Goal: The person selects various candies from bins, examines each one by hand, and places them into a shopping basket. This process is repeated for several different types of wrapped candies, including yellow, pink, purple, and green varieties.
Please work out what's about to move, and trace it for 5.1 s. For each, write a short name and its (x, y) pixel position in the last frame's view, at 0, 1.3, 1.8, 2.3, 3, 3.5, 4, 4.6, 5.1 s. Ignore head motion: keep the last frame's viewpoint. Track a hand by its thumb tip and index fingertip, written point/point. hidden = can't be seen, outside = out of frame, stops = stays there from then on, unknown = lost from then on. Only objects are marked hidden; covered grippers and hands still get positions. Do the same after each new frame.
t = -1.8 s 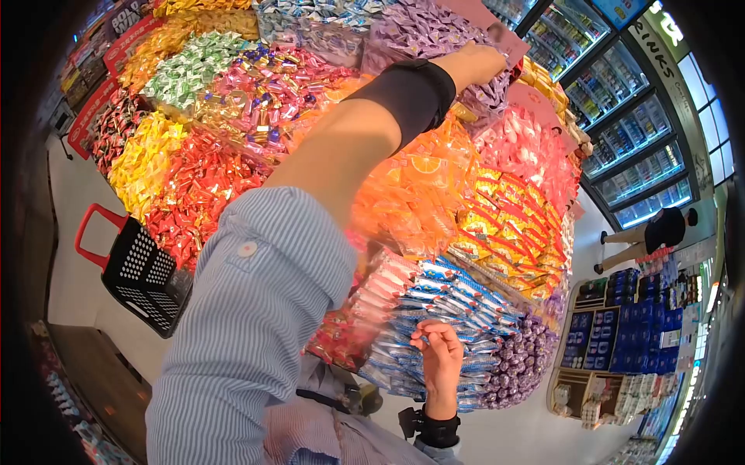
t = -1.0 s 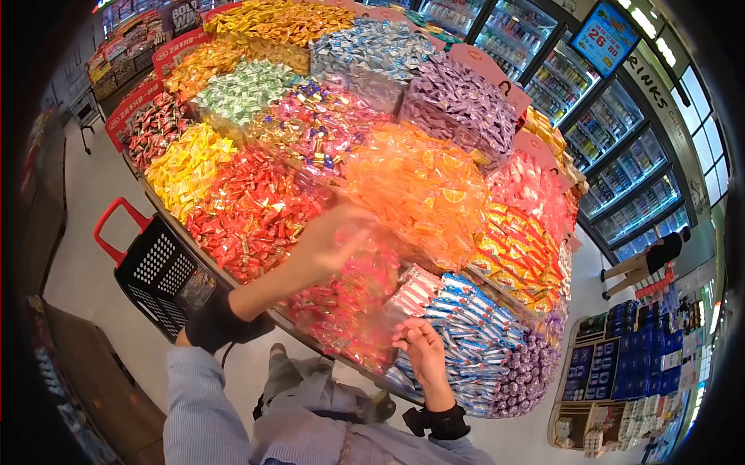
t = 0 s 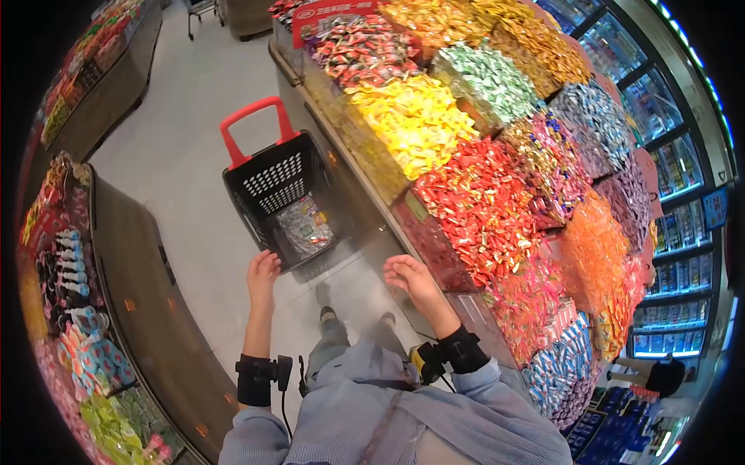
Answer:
left hand: (268, 258)/(268, 251) (259, 222)/(261, 222) (260, 231)/(262, 232) (258, 235)/(248, 232) (250, 225)/(246, 224) (247, 226)/(243, 223) (269, 219)/(266, 215) stops
right hand: (397, 265)/(390, 262) (319, 222)/(318, 223) (318, 238)/(318, 237) (342, 224)/(354, 216) (336, 212)/(349, 206) (321, 201)/(326, 188) (299, 203)/(299, 197) (301, 197)/(300, 190) (304, 195)/(304, 194)

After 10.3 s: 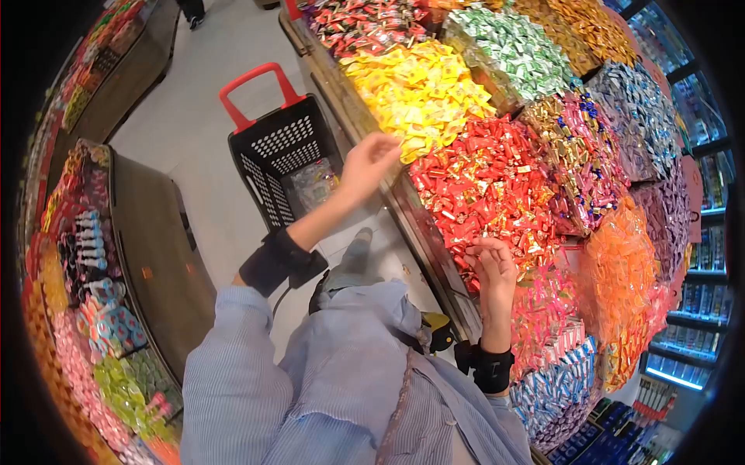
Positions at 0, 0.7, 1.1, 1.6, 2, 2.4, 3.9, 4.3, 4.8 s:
orange wrapped candy: hidden hidden hidden hidden hidden hidden (340, 194) (322, 201) (312, 215)
left hand: (398, 150)/(395, 144) (249, 245)/(249, 238) (221, 216)/(222, 210) (223, 198)/(224, 192) (230, 204)/(231, 200) (251, 202)/(252, 197) (283, 198)/(283, 193) (277, 189)/(277, 185) (277, 203)/(277, 198)
right hand: (484, 250)/(481, 241) (361, 253)/(357, 248) (310, 212)/(308, 210) (286, 202)/(286, 202) (289, 204)/(289, 204) (316, 208)/(318, 209) (331, 194)/(330, 192) (318, 189)/(319, 190) (320, 200)/(319, 197)

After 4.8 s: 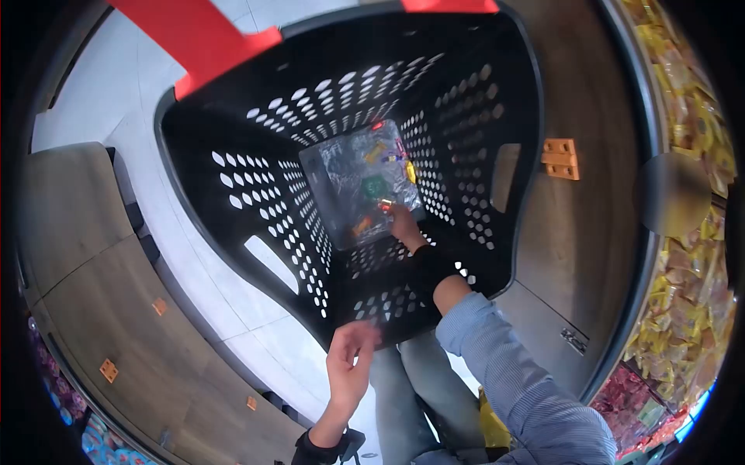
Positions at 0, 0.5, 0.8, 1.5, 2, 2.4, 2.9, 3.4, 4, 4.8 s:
orange wrapped candy: (362, 226) (362, 226) (359, 231) (380, 267) hidden hidden hidden hidden hidden hidden
left hand: (370, 340)/(366, 324) (345, 330)/(340, 315) (347, 328)/(343, 315) outside/(408, 461) unknown
right hand: (391, 219)/(390, 212) (362, 216)/(370, 208) (364, 215)/(373, 207) (393, 248)/(393, 242) unknown

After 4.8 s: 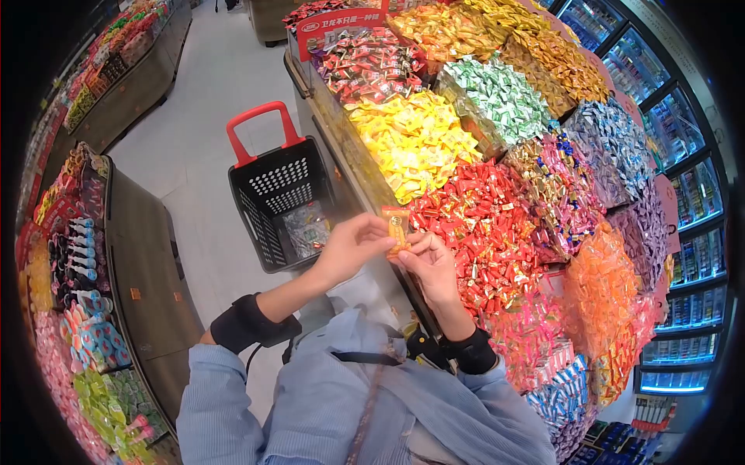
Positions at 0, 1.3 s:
orange wrapped candy: (397, 231) (417, 30)
left hand: (391, 242)/(389, 233) (419, 32)/(415, 29)
right hand: (402, 254)/(412, 251) (429, 151)/(427, 147)

